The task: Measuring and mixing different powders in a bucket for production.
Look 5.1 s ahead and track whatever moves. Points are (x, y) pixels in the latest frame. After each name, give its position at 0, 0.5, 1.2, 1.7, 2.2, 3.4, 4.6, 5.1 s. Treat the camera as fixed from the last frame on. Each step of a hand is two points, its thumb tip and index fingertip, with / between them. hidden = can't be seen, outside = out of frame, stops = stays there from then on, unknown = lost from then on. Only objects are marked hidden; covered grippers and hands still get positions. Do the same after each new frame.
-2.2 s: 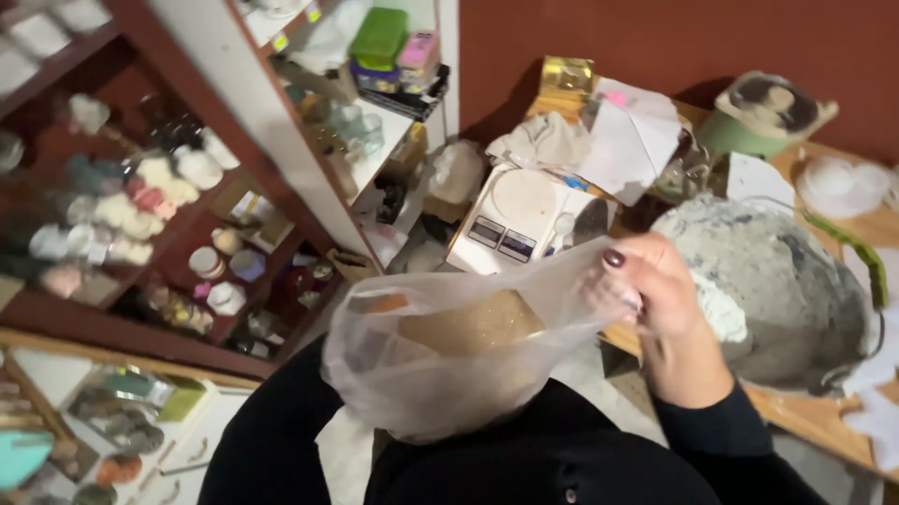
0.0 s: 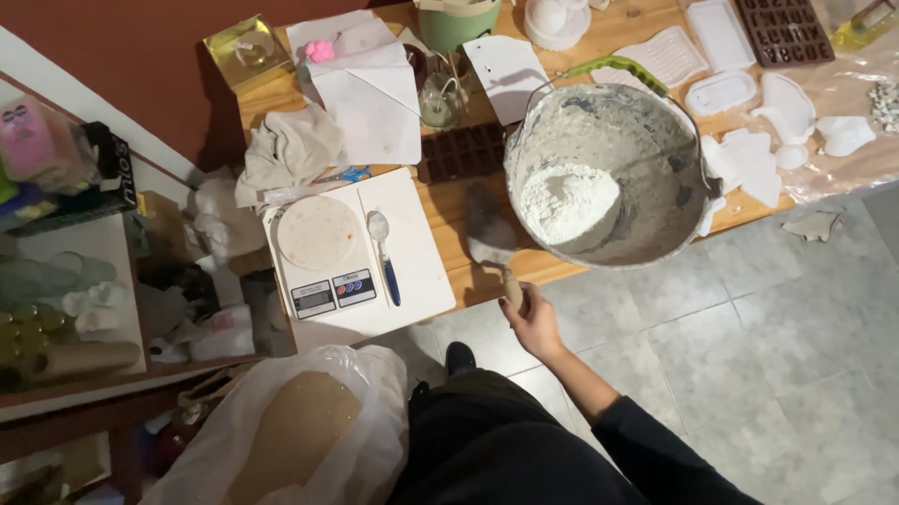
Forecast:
clear plastic bag of brown powder: hidden (313, 412) (420, 307) (506, 233) (506, 245) (432, 237) (476, 228) (470, 218)
metal trowel with wooden handle: (496, 250) (499, 232) (492, 291) stops
small clear plastic cup: hidden hidden (404, 356) (521, 285) (513, 291) (448, 248) (458, 240) (446, 234)
right hand: (502, 299)/(510, 285) (503, 273)/(522, 252) (476, 298)/(459, 296) (482, 256)/(465, 257) (515, 264)/(497, 264) (446, 270)/(455, 238) (438, 247)/(456, 225) (456, 232)/(457, 234)

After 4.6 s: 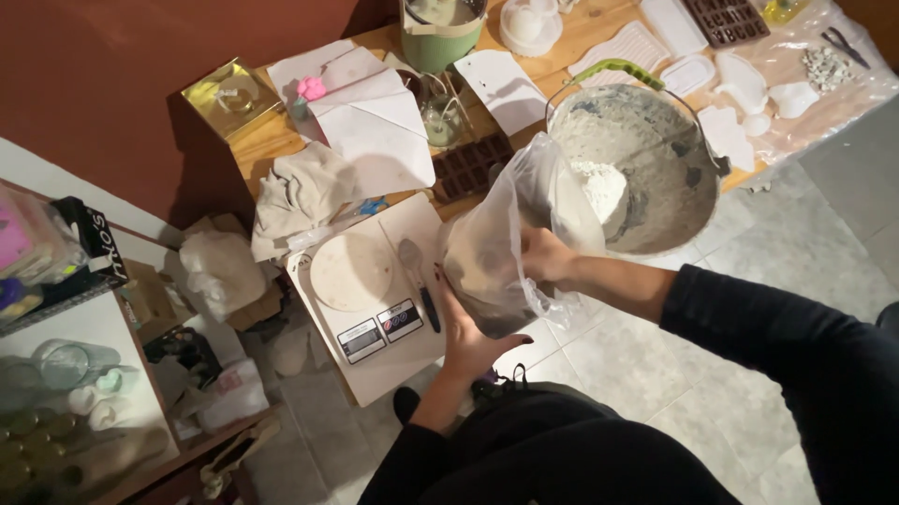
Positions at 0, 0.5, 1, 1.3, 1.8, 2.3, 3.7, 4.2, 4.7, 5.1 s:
small clear plastic cup: (511, 261) (493, 257) (491, 239) (500, 238) (494, 238) (507, 227) (354, 252) (358, 263) (381, 235) (635, 121)
left hand: (529, 340)/(436, 274) (501, 320)/(456, 258) (454, 323)/(415, 267) (454, 322)/(419, 270) (439, 328)/(411, 281) (299, 386)/(279, 343) (231, 409)/(241, 378) (243, 407)/(255, 376) (284, 374)/(293, 343) (333, 348)/(340, 316)
right hand: (496, 272)/(502, 247) (504, 253)/(503, 256) (519, 235)/(508, 240) (534, 226)/(518, 230) (528, 222)/(517, 231) (551, 214)/(539, 218) (389, 236)/(388, 241) (385, 260)/(374, 254) (429, 232)/(409, 232) (679, 128)/(658, 135)

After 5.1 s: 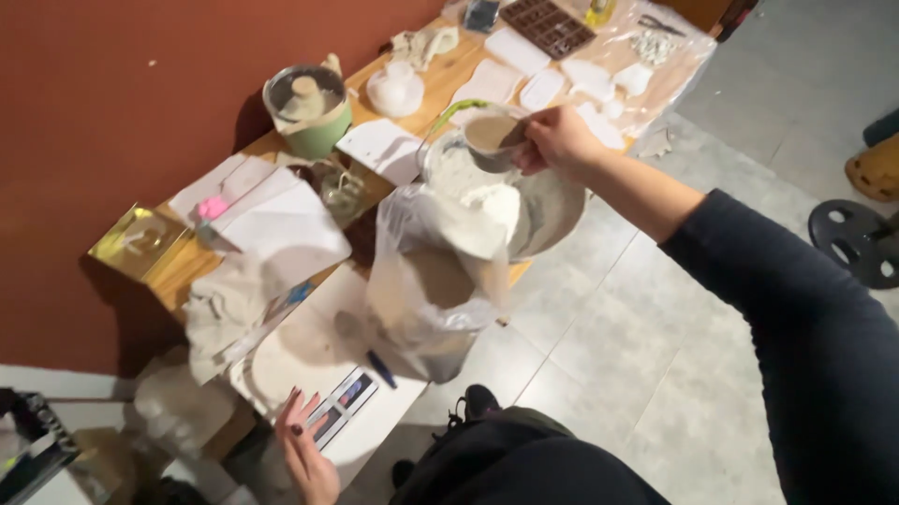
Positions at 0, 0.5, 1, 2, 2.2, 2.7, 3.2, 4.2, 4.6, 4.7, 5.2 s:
clear plastic bag of brown powder: (433, 283) (433, 283) (433, 283) (422, 281) (417, 278) (425, 277) (417, 275) (391, 301) stops
small clear plastic cup: (493, 139) (470, 179) (472, 172) (409, 251) (416, 278) (414, 266) (420, 285) (403, 270) (426, 233) (420, 223) (271, 317)
left hand: (297, 426)/(301, 395) (322, 402)/(319, 377) (347, 375)/(341, 351) (469, 355)/(374, 334) (468, 349)/(368, 332) (468, 348)/(371, 330) (469, 351)/(368, 332) (403, 375)/(327, 347) (344, 414)/(277, 394) (318, 431)/(251, 413) outside
right hand: (529, 133)/(516, 144) (497, 158)/(498, 131) (508, 164)/(488, 140) (428, 270)/(400, 251) (440, 313)/(427, 300) (428, 288)/(407, 277) (442, 301)/(434, 295) (430, 259)/(425, 266) (462, 213)/(454, 220) (458, 201)/(449, 208) (309, 305)/(301, 312)

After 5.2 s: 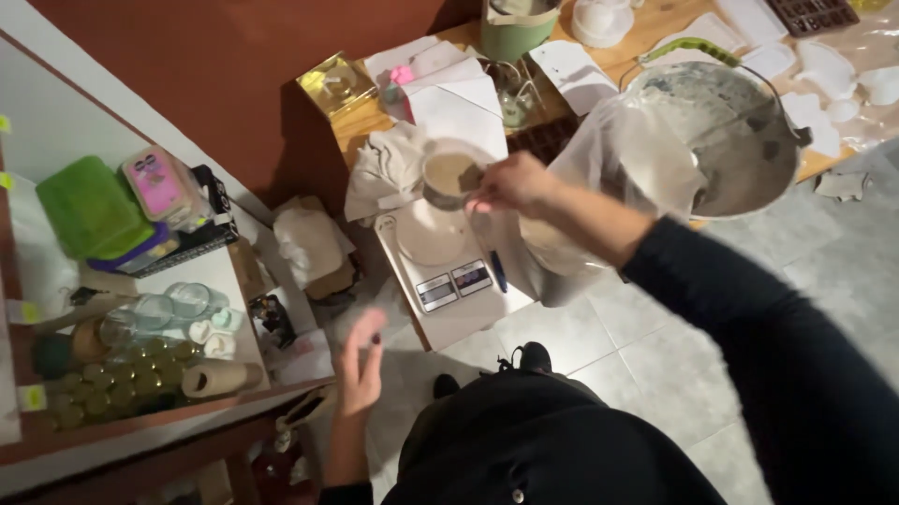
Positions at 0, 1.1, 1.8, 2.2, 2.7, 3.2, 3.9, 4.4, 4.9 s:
clear plastic bag of brown powder: (604, 189) (604, 189) (604, 189) (604, 189) (604, 189) (604, 189) (604, 189) (604, 189) (544, 201)
small clear plastic cup: (451, 177) (433, 240) (428, 240) (446, 197) (683, 98) (635, 123) (650, 110) (577, 152) (527, 193)
left hand: (371, 340)/(358, 312) (368, 352)/(385, 344) (373, 349)/(392, 343) (404, 327)/(421, 323) (435, 288)/(451, 285) (441, 277)/(457, 273) (449, 273)/(464, 271) (517, 296)/(458, 246) (533, 299)/(461, 245)
right hand: (487, 178)/(475, 183) (473, 233)/(469, 246) (454, 238)/(441, 236) (486, 189)/(470, 197) (709, 94)/(694, 105) (665, 125)/(667, 87) (665, 132)/(647, 97) (609, 155)/(613, 141) (536, 218)/(515, 197)

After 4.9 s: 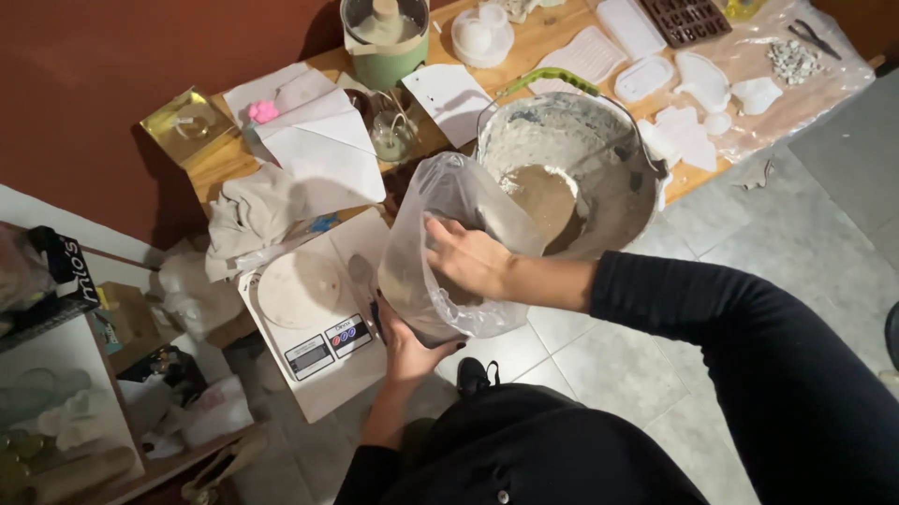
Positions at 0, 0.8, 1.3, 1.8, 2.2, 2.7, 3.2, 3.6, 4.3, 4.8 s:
small clear plastic cup: (438, 238) (445, 254) (457, 244) (443, 249) (432, 239) (437, 224) (448, 219) (414, 199) (327, 276) (321, 290)
left hand: (461, 344)/(377, 294) (468, 340)/(379, 290) (461, 339)/(378, 290) (427, 322)/(386, 287) (393, 328)/(355, 286) (382, 332)/(351, 288) (372, 281)/(359, 227) (227, 392)/(234, 345) (196, 433)/(244, 399) (190, 425)/(240, 395)
right hand: (451, 264)/(426, 243) (446, 277)/(442, 266) (448, 267)/(446, 263) (440, 261)/(442, 268) (455, 247)/(443, 240) (470, 233)/(462, 232) (482, 225)/(473, 224) (461, 202)/(447, 204) (350, 274)/(342, 281) (365, 284)/(364, 281)

